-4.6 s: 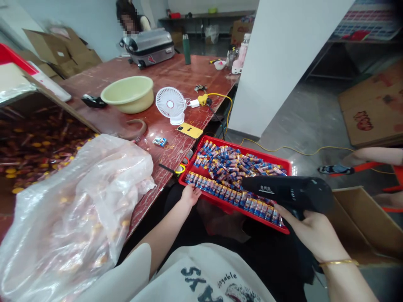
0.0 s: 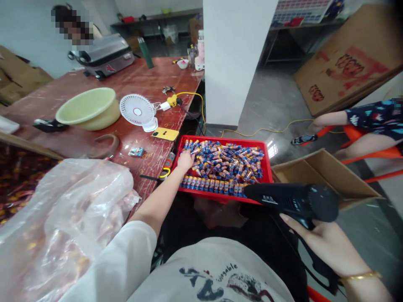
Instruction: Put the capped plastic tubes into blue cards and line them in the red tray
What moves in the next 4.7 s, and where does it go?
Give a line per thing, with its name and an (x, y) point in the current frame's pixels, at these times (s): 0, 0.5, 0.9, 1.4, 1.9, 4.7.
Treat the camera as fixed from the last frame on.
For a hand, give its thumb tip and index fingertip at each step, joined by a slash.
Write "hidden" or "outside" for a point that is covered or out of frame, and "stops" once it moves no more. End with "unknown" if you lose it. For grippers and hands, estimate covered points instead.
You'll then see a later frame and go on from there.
black heat gun: hidden (264, 185) (284, 194) (224, 147) (266, 184) (327, 201)
left hand: (194, 153)/(193, 151) (207, 170)/(204, 170) (197, 157)/(194, 155) (184, 200)/(183, 191) (179, 211)/(179, 203) (234, 190)/(231, 183)

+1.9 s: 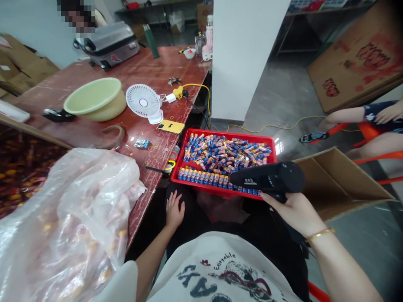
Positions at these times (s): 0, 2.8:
black heat gun: (272, 179) (336, 197)
left hand: (182, 202)/(182, 195) (237, 184)/(235, 178)
right hand: (259, 192)/(262, 191) (316, 208)/(327, 224)

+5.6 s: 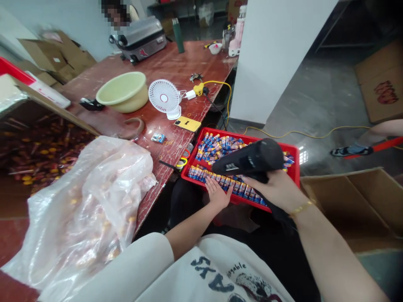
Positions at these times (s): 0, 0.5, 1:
black heat gun: (252, 159) (297, 173) (275, 182)
left hand: (231, 188)/(211, 180) (219, 177)/(206, 168) (201, 189)/(192, 178)
right hand: (244, 178)/(245, 172) (270, 188)/(273, 183) (263, 197)/(267, 206)

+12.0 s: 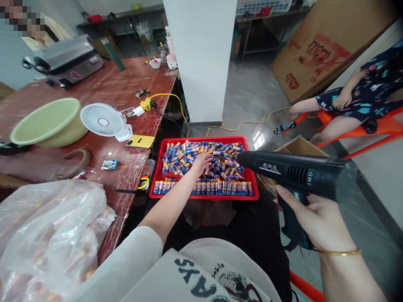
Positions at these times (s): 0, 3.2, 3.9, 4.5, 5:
black heat gun: hidden (211, 180) (226, 187) (234, 183) (192, 162)
left hand: (210, 155)/(211, 156) (155, 205)/(158, 200) (167, 185)/(163, 181) (170, 166)/(167, 162) (156, 221)/(158, 215)

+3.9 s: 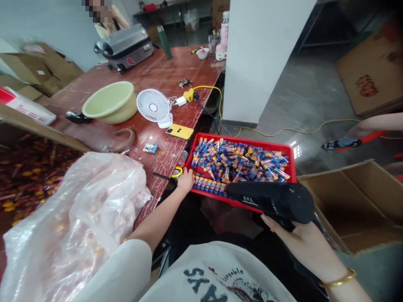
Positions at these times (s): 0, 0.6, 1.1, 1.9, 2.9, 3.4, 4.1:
black heat gun: (276, 200) (286, 198) (234, 162) (230, 176) hidden hidden (253, 180)
left hand: (195, 177)/(192, 172) (202, 159)/(199, 155) (182, 209)/(184, 204) (181, 201)/(184, 198) (193, 185)/(195, 182) (200, 188)/(199, 186) (194, 191)/(192, 187)
right hand: (266, 217)/(268, 222) (273, 214)/(276, 219) (228, 177)/(231, 176) (226, 192)/(230, 186) unknown

